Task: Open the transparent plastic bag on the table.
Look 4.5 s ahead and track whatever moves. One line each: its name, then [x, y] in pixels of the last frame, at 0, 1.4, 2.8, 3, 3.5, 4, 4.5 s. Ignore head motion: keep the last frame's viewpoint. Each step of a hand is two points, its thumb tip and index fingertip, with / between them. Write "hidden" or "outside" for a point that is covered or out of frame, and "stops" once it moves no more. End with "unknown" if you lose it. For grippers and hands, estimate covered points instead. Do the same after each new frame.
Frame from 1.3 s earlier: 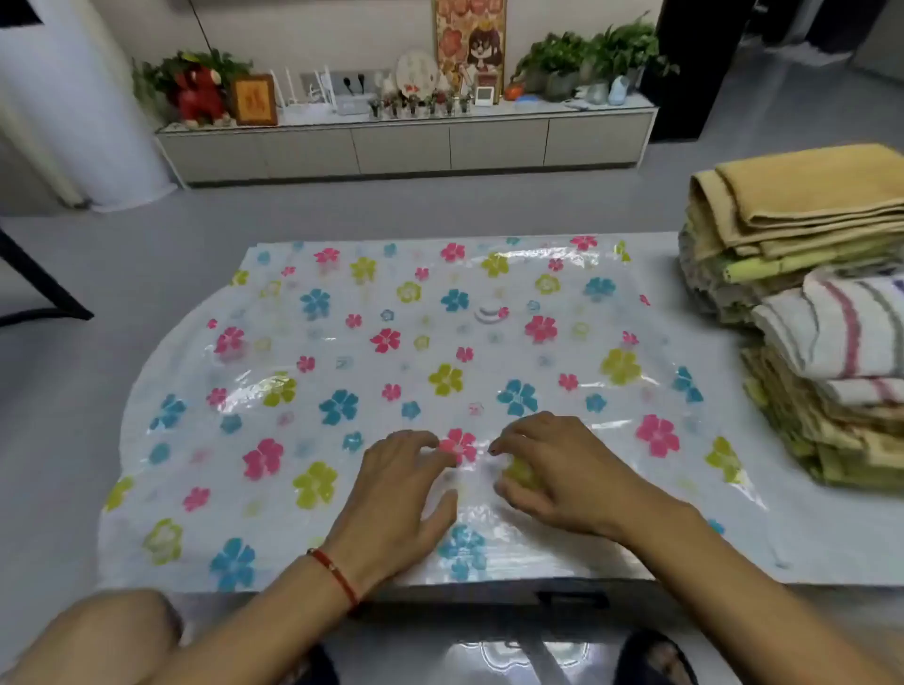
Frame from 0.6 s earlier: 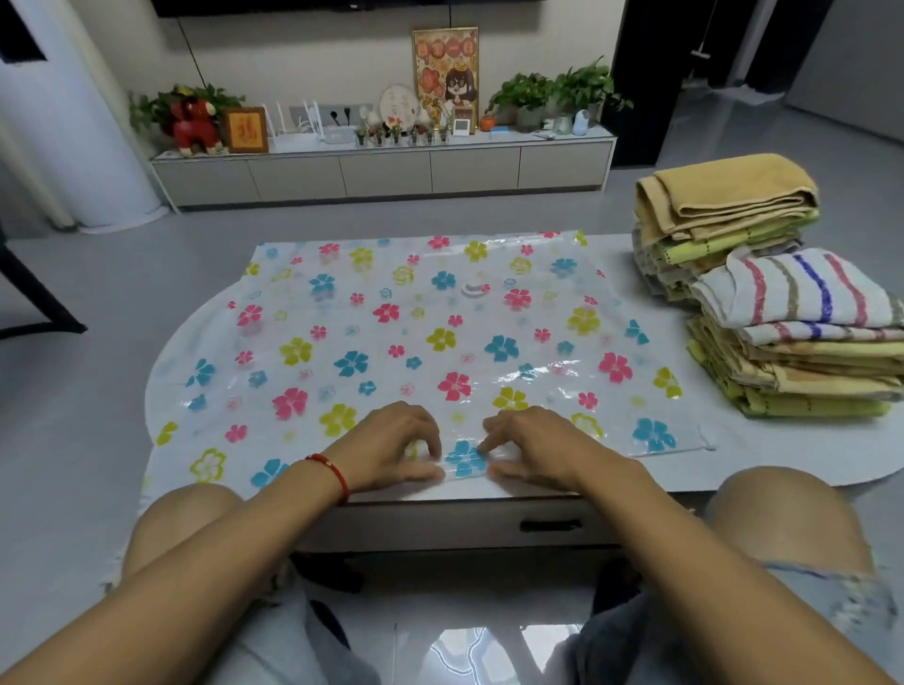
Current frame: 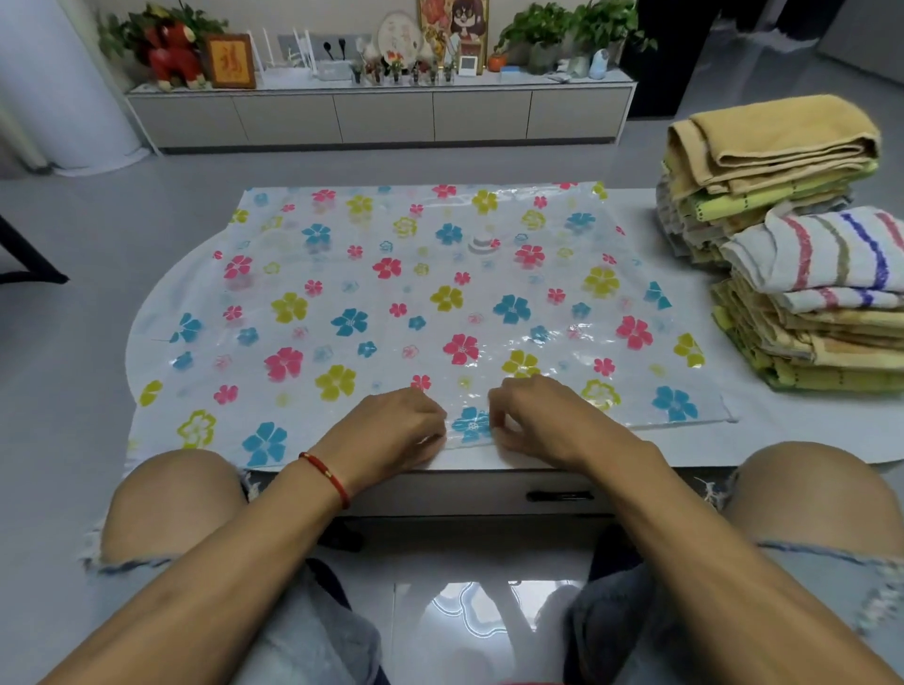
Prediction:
floral transparent plastic bag: [421, 314] [415, 291] [414, 300] [421, 299] [427, 295] [431, 288] [453, 303]
left hand: [445, 432]/[437, 439] [442, 396]/[450, 394] [447, 410]/[419, 323] [443, 410]/[442, 342] [522, 336]/[553, 268] [481, 330]/[539, 250] [409, 404]/[455, 357]
right hand: [505, 419]/[499, 424] [460, 425]/[441, 445] [550, 410]/[532, 372] [611, 401]/[561, 353] [610, 432]/[629, 340] [542, 423]/[536, 363] [462, 443]/[447, 399]

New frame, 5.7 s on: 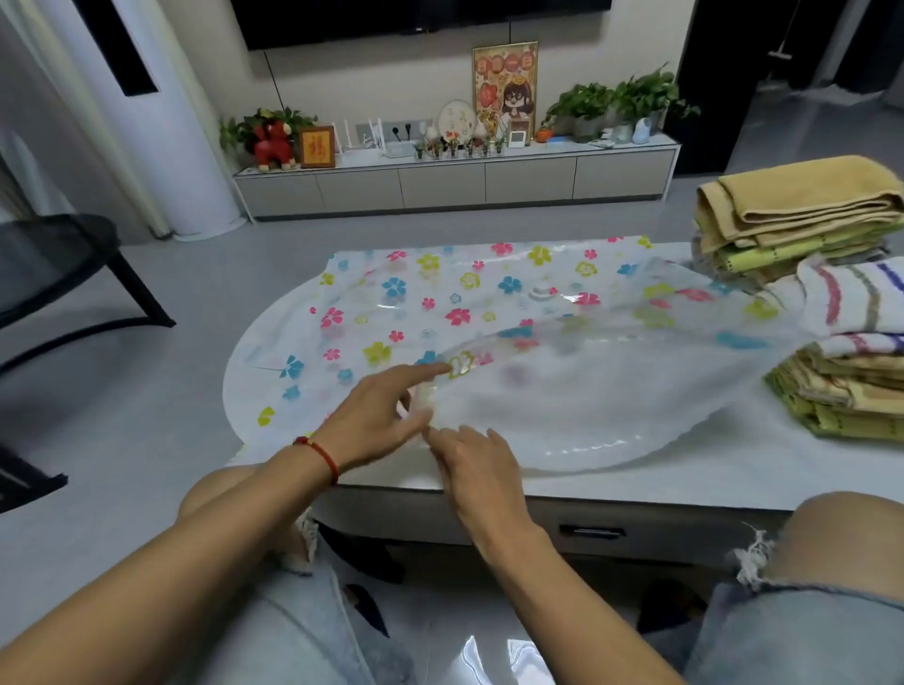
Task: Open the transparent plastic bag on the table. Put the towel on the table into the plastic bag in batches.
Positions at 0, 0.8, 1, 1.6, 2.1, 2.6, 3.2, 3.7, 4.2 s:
floral transparent plastic bag: [487, 346] [508, 341] [508, 344] [496, 343] [444, 360] [429, 360] [451, 345] [428, 345] [446, 319]
white towel with red, blue and olive stripes: [850, 304] [850, 304] [850, 304] [850, 304] [850, 304] [850, 304] [869, 305] [698, 340] [538, 284]
left hand: [429, 405]/[450, 368] [360, 412]/[395, 393] [325, 377]/[364, 365] [369, 352]/[403, 330] [461, 345]/[484, 302] [487, 339]/[506, 265] [508, 315]/[506, 235] [486, 302]/[496, 211] [465, 282]/[499, 179]
right hand: [441, 448]/[426, 431] [392, 431]/[389, 435] [402, 470]/[392, 469] [472, 426]/[471, 407] [486, 422]/[499, 373] [681, 328]/[673, 337] outside [727, 317]/[684, 287] [556, 302]/[546, 287]

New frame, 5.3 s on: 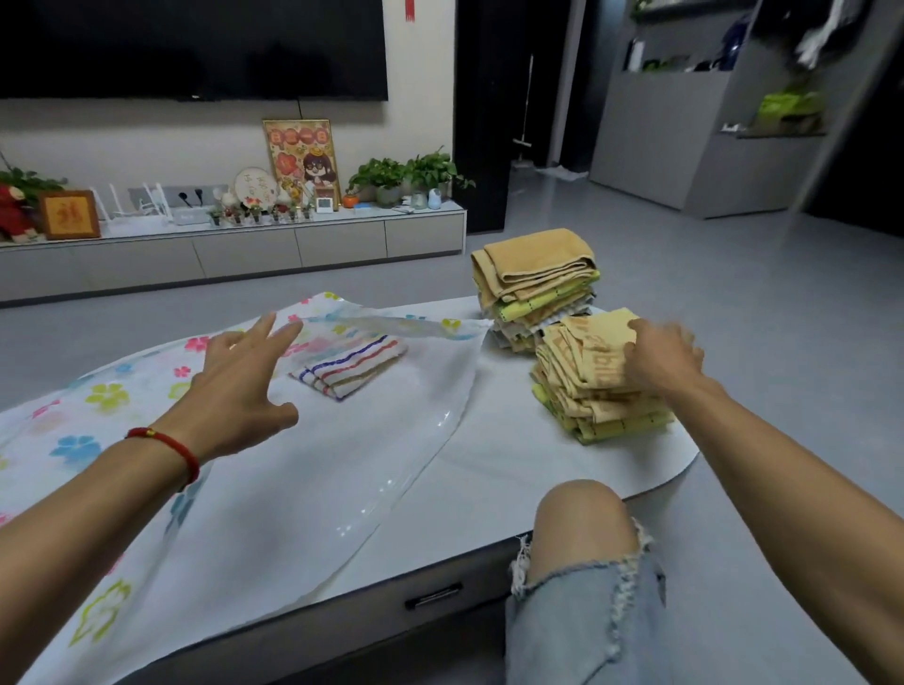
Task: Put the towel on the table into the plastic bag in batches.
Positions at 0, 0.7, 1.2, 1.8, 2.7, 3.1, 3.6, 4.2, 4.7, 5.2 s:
floral transparent plastic bag: [247, 452] [220, 466] [201, 454] [202, 439] [243, 461] [247, 465] [175, 482] [190, 486] [200, 451] [207, 446]
yellow towel with brown lettering: [600, 346] [585, 371] [308, 405] [256, 396] [240, 419] stops
thick folded yellow towel with brown lettering: [605, 400] [605, 400] [605, 400] [605, 400] [592, 367] [596, 364] [530, 406] [340, 482] [150, 440] [122, 483]
left hand: [291, 411]/[295, 320] [263, 443]/[277, 367] [243, 402]/[252, 297] [221, 410]/[237, 302] [331, 401]/[328, 319] [316, 430]/[312, 338] [283, 487]/[291, 449] [204, 619]/[209, 497] [121, 589]/[111, 404] [102, 612]/[67, 416]
right hand: [637, 347]/[635, 328] [599, 356]/[574, 332] [330, 387]/[301, 368] [213, 442]/[242, 410] [620, 343]/[616, 335] [618, 361]/[620, 340] [526, 382]/[506, 368] [357, 465]/[342, 431] [133, 429]/[146, 406] [48, 546]/[65, 483]

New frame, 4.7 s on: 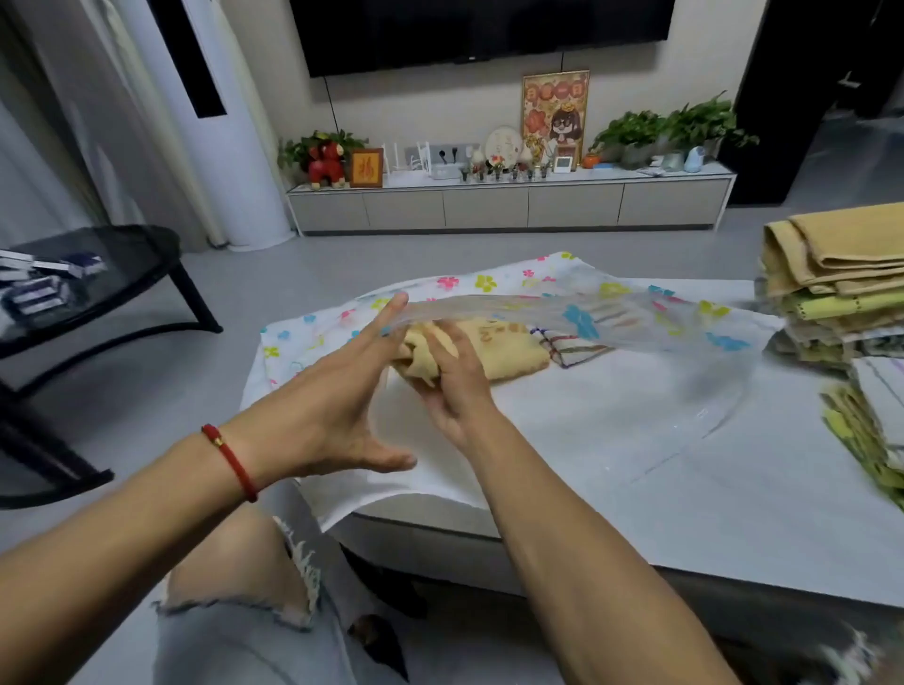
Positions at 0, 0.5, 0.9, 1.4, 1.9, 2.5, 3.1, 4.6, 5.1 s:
floral transparent plastic bag: [487, 374] [492, 372] [490, 368] [493, 381] [481, 396] [533, 390] [483, 386] [543, 375] [551, 378]
thick folded yellow towel with brown lettering: [431, 353] [401, 380] [382, 367] [402, 369] stops
white towel with pastel stripes: [883, 395] [883, 395] [883, 395] [883, 395] [883, 395] outside [742, 370] [595, 322] [595, 322]
left hand: [415, 465]/[436, 315] [402, 477]/[406, 318] [401, 472]/[403, 315] [437, 434]/[446, 331] [570, 436]/[584, 384] [602, 396]/[609, 335] [572, 332]/[600, 222] [629, 362]/[640, 280] [588, 388]/[616, 327]
right hand: [418, 341]/[428, 325] [352, 410]/[364, 369] [369, 420]/[360, 397] [482, 439]/[462, 433] outside/[892, 392] outside [704, 366]/[670, 328] outside outside

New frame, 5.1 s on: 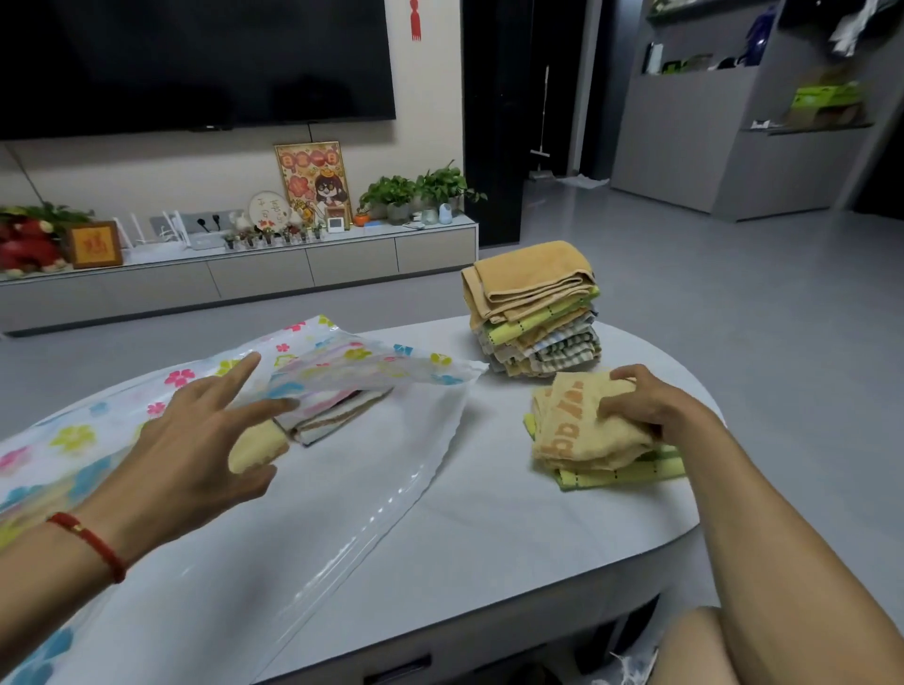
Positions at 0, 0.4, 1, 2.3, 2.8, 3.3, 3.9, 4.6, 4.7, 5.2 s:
floral transparent plastic bag: [226, 480] [135, 525] [113, 511] [191, 509] [188, 507] [105, 553] [126, 547] [74, 495] [73, 495] [108, 495]
yellow towel with brown logo: [593, 421] [528, 464] [202, 410] [229, 441] stops
green and yellow checked towel: [619, 470] [619, 470] [619, 470] [587, 436] [537, 444] [524, 532] [270, 649] [42, 484] [52, 516] [62, 521]
left hand: [277, 476]/[297, 403] [222, 495]/[257, 415] [173, 422]/[210, 295] [295, 454]/[297, 335] [283, 450]/[284, 333] [227, 584]/[233, 503] outside/[60, 590] outside outside outside
right hand: [594, 410]/[609, 380] [531, 430]/[508, 410] [201, 404]/[205, 369] [630, 436]/[660, 427] [568, 452]/[547, 436] [538, 491]/[518, 473] [283, 612]/[257, 583] outside [5, 554]/[23, 511] outside/[11, 506]

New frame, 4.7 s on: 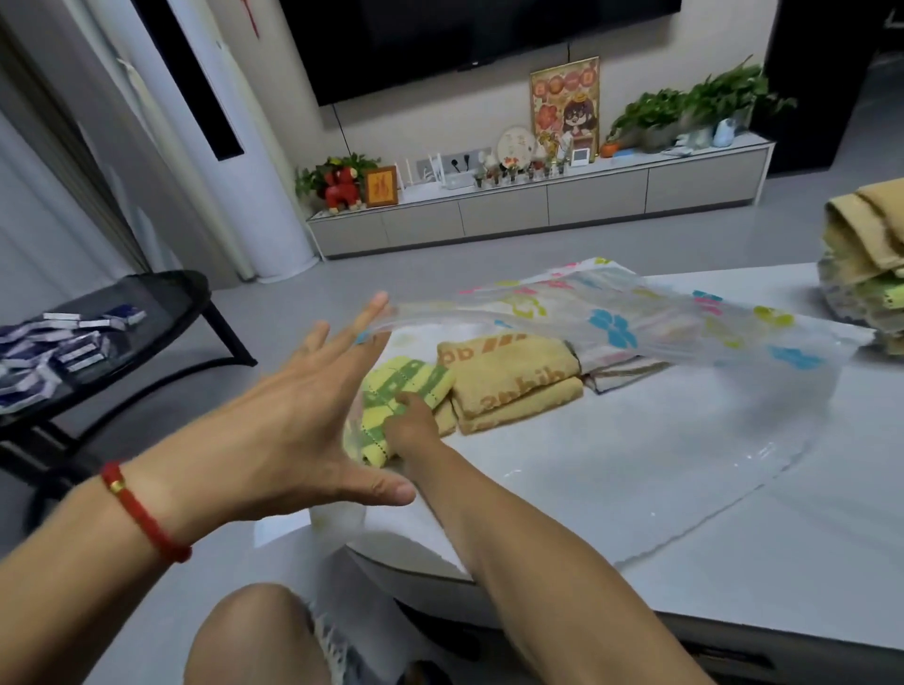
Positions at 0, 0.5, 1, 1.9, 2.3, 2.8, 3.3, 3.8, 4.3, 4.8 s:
floral transparent plastic bag: [551, 403] [560, 408] [524, 437] [627, 359] [623, 366] [587, 392] [538, 408] [553, 408] [544, 430] [551, 432]
green and yellow checked towel: [398, 398] [402, 403] [378, 403] [378, 403] [378, 403] [378, 403] hidden hidden hidden hidden
mustard yellow folded towel: [869, 229] [869, 229] [869, 229] outside outside outside [764, 398] [723, 393] [724, 436] [786, 404]
left hand: [417, 506]/[405, 301] [424, 522]/[421, 349] [589, 446]/[600, 361] [718, 286]/[708, 201] [713, 298]/[703, 215] [700, 311]/[689, 234] [697, 311]/[684, 242] [697, 328]/[697, 242] [703, 336]/[702, 250] [707, 337]/[708, 255]
right hand: [391, 420]/[394, 391] [382, 436]/[392, 386] [702, 473]/[674, 469] outside outside outside [759, 395]/[728, 347] [735, 364]/[764, 349] [688, 399]/[712, 388] [744, 404]/[749, 378]

